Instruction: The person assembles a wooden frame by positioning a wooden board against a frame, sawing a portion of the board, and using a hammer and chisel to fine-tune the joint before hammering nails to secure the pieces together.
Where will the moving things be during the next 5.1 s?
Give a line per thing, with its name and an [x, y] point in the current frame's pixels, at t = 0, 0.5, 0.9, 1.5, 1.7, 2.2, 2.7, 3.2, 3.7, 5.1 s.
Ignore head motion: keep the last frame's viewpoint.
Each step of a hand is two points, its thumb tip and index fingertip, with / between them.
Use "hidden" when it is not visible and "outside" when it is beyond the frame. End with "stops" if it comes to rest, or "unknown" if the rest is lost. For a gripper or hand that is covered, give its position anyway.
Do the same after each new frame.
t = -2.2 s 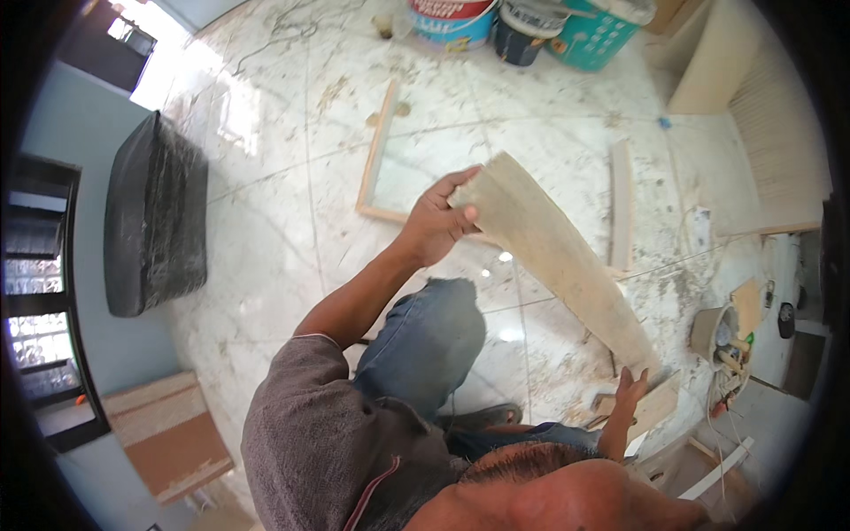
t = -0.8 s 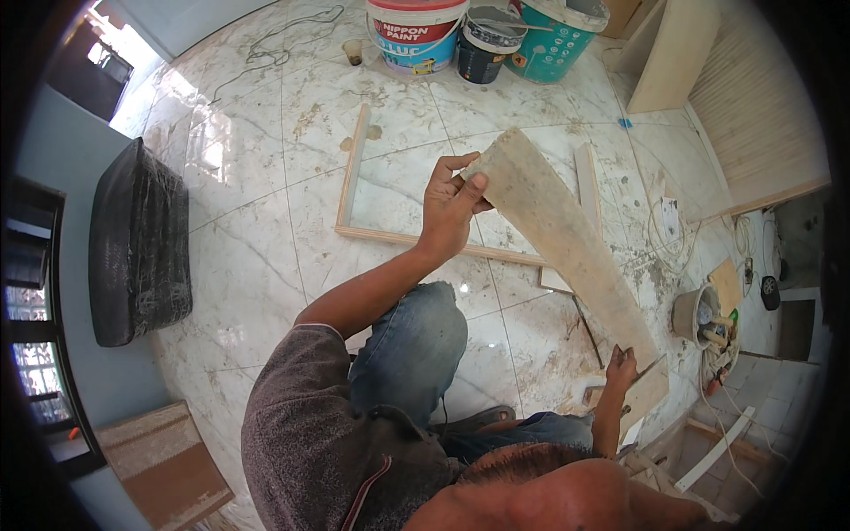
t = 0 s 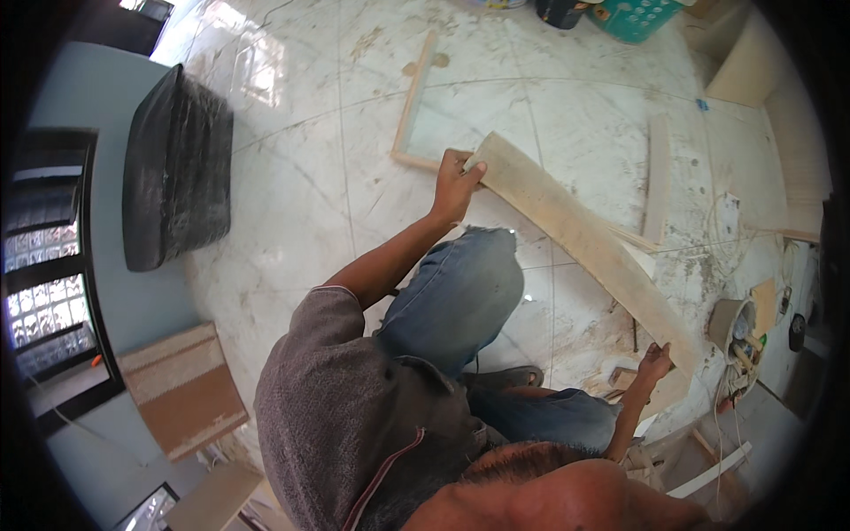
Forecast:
long plywood board: [595, 243] [534, 227] [530, 224] [535, 221] [540, 222] [535, 231] [554, 231] [547, 250] [589, 210] [645, 271]
thin metal marking tool: hidden hidden hidden hidden hidden [625, 283] [624, 280] [618, 272] [611, 263] hidden
left hand: [478, 164]/[471, 159] [383, 184]/[383, 179] [389, 178]/[390, 170] [388, 171]/[393, 164] [379, 174]/[384, 168] [371, 175]/[377, 166] [358, 174]/[363, 163] [348, 180]/[350, 168] [541, 150]/[550, 128] [657, 252]/[648, 241]
right hand: [667, 342]/[667, 338] [641, 282]/[643, 279] [639, 275]/[639, 272] [637, 275]/[637, 274] [633, 268]/[633, 268] [636, 282]/[630, 286] [642, 288]/[635, 285] [631, 292]/[627, 288] [646, 266]/[644, 259] [537, 472]/[545, 469]

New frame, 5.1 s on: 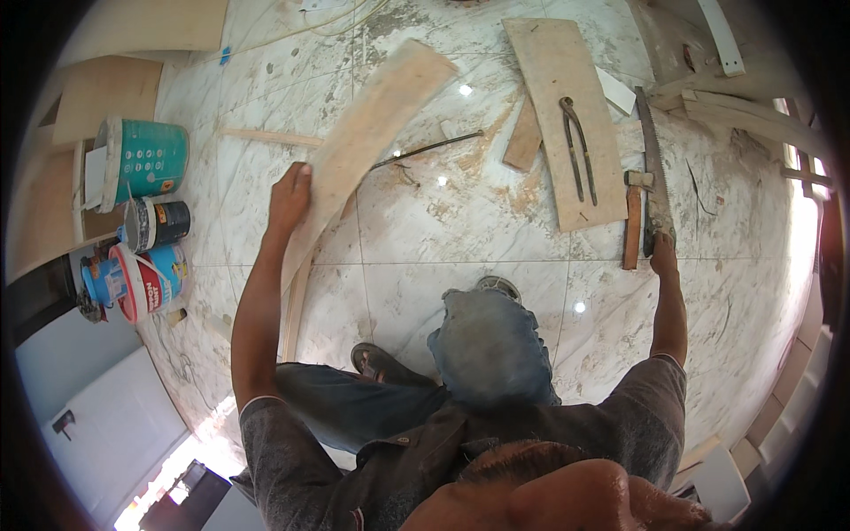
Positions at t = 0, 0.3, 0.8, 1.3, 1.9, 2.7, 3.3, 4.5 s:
long plywood board: [339, 166] [360, 176] [281, 205] [284, 198] [258, 251] [273, 214] [274, 228] [280, 218]
handsaw: [655, 173] [655, 173] [651, 167] [658, 175] [671, 212] [387, 110] [334, 181] [330, 218]
left hand: [303, 170]/[304, 171] [367, 143]/[364, 146] [269, 178]/[271, 180] [279, 172]/[284, 178] [305, 218]/[297, 215] [267, 157]/[272, 168] [287, 172]/[287, 172] [304, 146]/[302, 145]
right hand: [655, 244]/[655, 231] [578, 194]/[583, 169] [647, 237]/[657, 225] [665, 244]/[669, 233] [659, 238]/[670, 229] [482, 212]/[494, 189] [411, 236]/[418, 222] [405, 270]/[402, 234]

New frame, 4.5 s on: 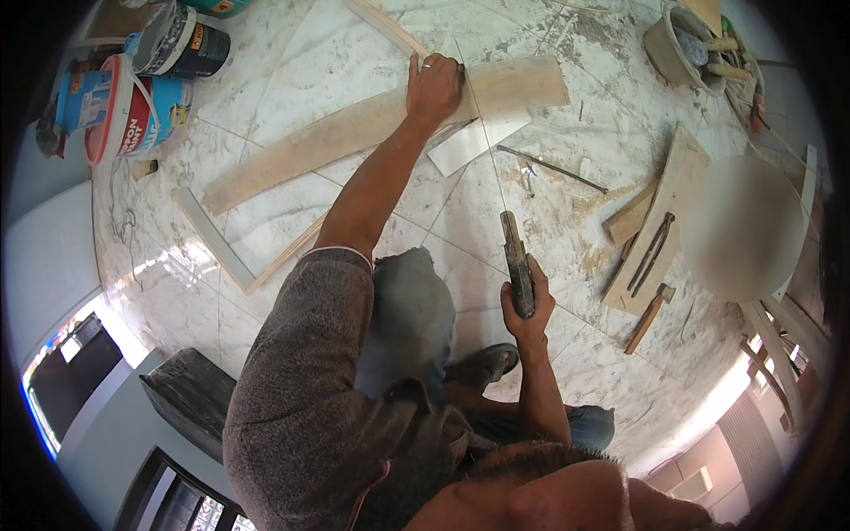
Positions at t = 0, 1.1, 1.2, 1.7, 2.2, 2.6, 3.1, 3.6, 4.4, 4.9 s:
handsaw: [505, 206] [494, 167] [503, 217] [508, 204] [493, 149] [496, 155] [489, 120] [493, 161] [495, 149] [500, 212]
right hand: [507, 281]/[530, 251] [500, 255]/[521, 221] [506, 293]/[527, 259] [507, 284]/[527, 252] [502, 230]/[523, 195] [504, 239]/[521, 203] [497, 215]/[513, 177] [503, 246]/[521, 208] [506, 241]/[525, 206] [507, 291]/[526, 255]

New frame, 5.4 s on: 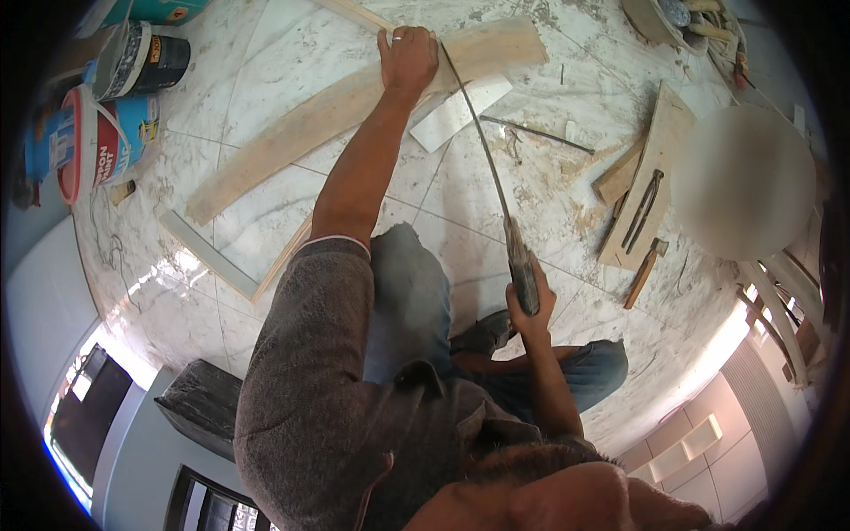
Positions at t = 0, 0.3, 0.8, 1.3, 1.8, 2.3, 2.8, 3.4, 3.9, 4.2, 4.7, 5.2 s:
long plywood board: [348, 102] [350, 98] [345, 100] [348, 98] [356, 91] [351, 93] [319, 117] [309, 111] [298, 107] [287, 146] [272, 130] [262, 170]
handsaw: [501, 196] [487, 158] [494, 188] [500, 182] [491, 130] [485, 116] [509, 192] [501, 143] [668, 313] [630, 297] hidden hidden
left hand: [429, 38]/[419, 35] [435, 38]/[425, 36] [430, 36]/[421, 32] [434, 35]/[423, 32] [439, 31]/[429, 29] [439, 30]/[429, 27] [434, 27]/[423, 25] [439, 18]/[427, 19] [440, 11]/[437, 1] [468, 41]/[459, 32] [558, 125]/[541, 116] [521, 186]/[518, 159]
right hand: [512, 271]/[525, 235] [506, 241]/[519, 203] [507, 261]/[522, 226] [512, 255]/[527, 220] [503, 213]/[518, 176] [504, 206]/[520, 169] [525, 278]/[542, 247] [519, 225]/[537, 194] [649, 333]/[671, 321] [584, 330]/[601, 322] [597, 215]/[607, 184] [504, 200]/[509, 170]

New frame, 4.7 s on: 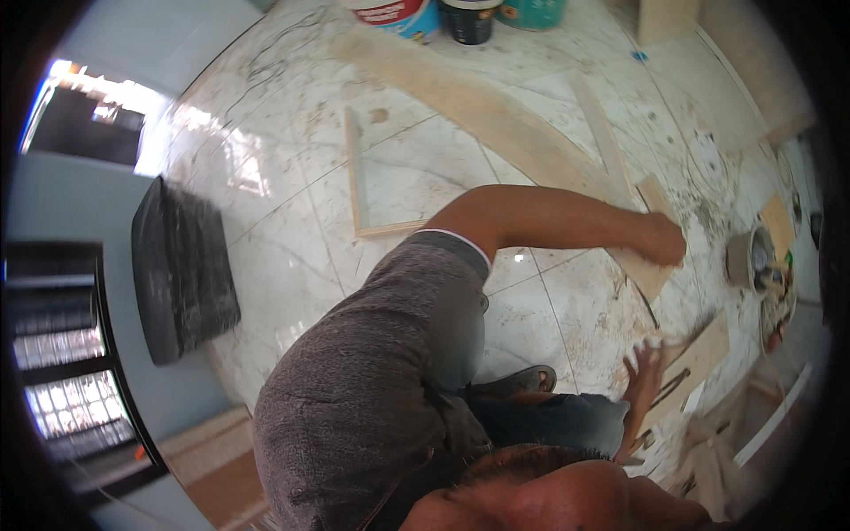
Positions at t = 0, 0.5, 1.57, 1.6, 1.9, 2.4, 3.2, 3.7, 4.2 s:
long plywood board: [518, 135] [487, 148] [549, 203] [548, 202] [552, 206] [512, 217] [534, 195] [592, 180] [711, 230]
U-shaped wooden frame: [405, 227] [405, 227] [405, 227] [405, 227] [405, 227] [405, 227] [405, 227] [405, 227] [501, 219]
left hand: [673, 266]/[664, 259] [629, 294]/[638, 276] [564, 204]/[574, 200] [565, 203]/[575, 199] [490, 210]/[491, 203] [465, 175]/[483, 178] [526, 194]/[530, 203] [417, 178]/[393, 161] [356, 179]/[343, 168]
right hand: [648, 357]/[659, 346] [610, 300]/[621, 285] [624, 273]/[631, 252] [625, 271]/[633, 252] [610, 280]/[613, 268] [654, 298]/[623, 253] [575, 305]/[599, 244] [667, 310]/[672, 298] [682, 328]/[690, 326]

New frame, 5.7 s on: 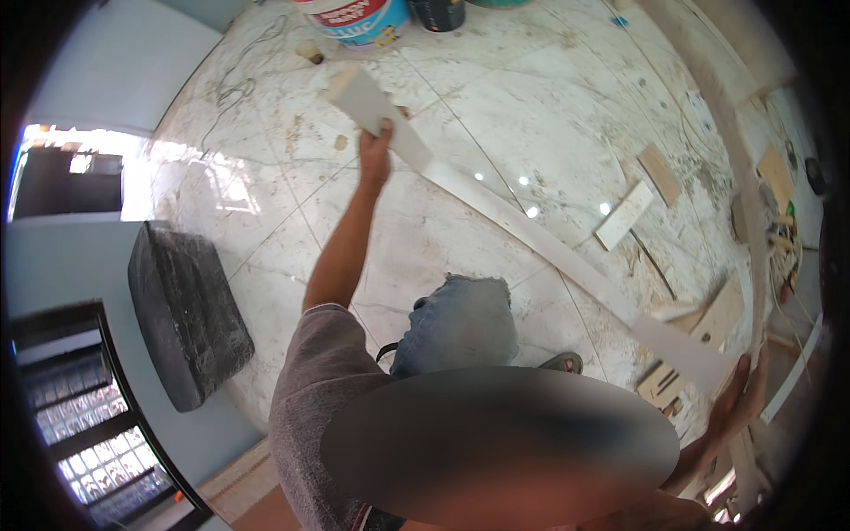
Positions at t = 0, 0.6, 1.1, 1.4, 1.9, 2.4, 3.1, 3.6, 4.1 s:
long plywood board: [750, 199] [537, 210] [603, 284] [601, 316] [614, 324] [639, 279] [666, 309] [714, 342] [710, 361]
U-shaped wooden frame: [531, 235] [598, 259] [670, 290] [716, 312] [727, 319] hidden hidden hidden [763, 414]
left hand: [386, 118]/[395, 107] [374, 78]/[364, 53] [348, 79]/[347, 58] [330, 86]/[329, 63] [351, 79]/[347, 54] [406, 31]/[402, 3] [709, 303]/[714, 264] [708, 379]/[719, 361] [711, 361]/[714, 354]
right hand: [748, 364]/[763, 338] [697, 387]/[697, 366] [677, 404]/[699, 377] [700, 419]/[712, 400] [700, 431]/[710, 400] [715, 396]/[729, 362] [706, 395]/[722, 365] [712, 363]/[710, 340] [707, 356]/[693, 343]

